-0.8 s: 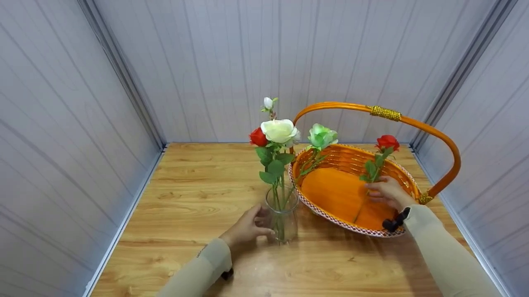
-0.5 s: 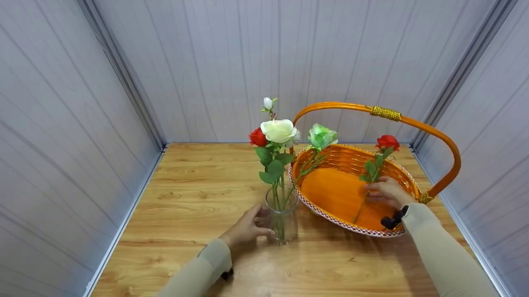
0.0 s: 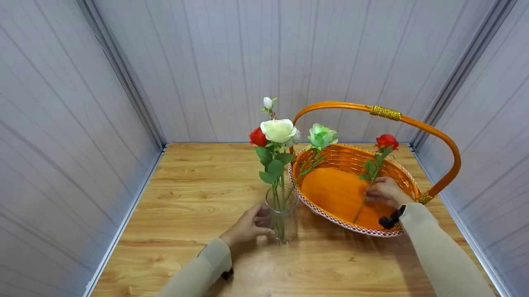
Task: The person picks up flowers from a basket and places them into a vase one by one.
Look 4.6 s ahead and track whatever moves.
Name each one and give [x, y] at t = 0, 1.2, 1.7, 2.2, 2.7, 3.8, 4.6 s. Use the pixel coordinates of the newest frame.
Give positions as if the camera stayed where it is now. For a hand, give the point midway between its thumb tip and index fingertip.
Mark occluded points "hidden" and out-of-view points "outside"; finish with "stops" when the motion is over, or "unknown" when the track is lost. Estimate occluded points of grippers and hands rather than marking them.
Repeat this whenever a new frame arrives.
red rose with leafy stem: [375, 171] [375, 159] [370, 154] [366, 154] [360, 156] [354, 162] [356, 159]
right hand: [370, 183] [363, 170] [360, 167] [357, 164] [345, 168] [333, 180] [330, 178]

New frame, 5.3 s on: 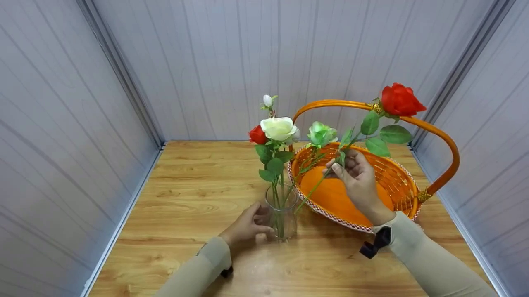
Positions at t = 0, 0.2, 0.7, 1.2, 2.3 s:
red rose with leafy stem: [355, 140] [350, 139] [325, 152] [303, 162] [261, 197]
right hand: [331, 157] [326, 154] [308, 169] [297, 182] [294, 191]

